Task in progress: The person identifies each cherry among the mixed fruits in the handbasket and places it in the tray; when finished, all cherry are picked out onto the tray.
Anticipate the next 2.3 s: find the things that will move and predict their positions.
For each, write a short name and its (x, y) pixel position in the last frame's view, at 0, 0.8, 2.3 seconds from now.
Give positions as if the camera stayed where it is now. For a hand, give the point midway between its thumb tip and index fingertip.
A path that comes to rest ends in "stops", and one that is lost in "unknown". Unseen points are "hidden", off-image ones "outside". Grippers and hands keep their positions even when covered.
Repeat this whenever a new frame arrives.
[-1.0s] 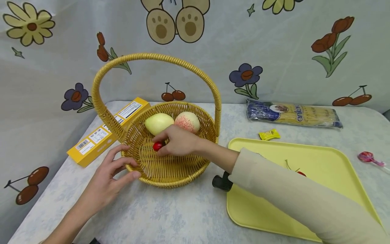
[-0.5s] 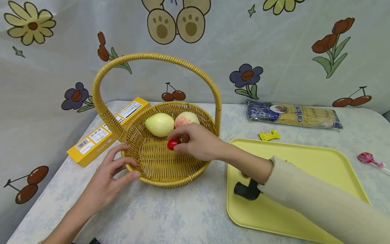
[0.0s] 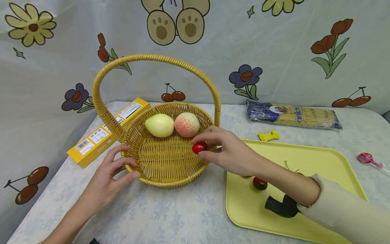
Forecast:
red cherry: (199, 148) (260, 169) (298, 192)
right hand: (197, 150) (261, 171) (296, 197)

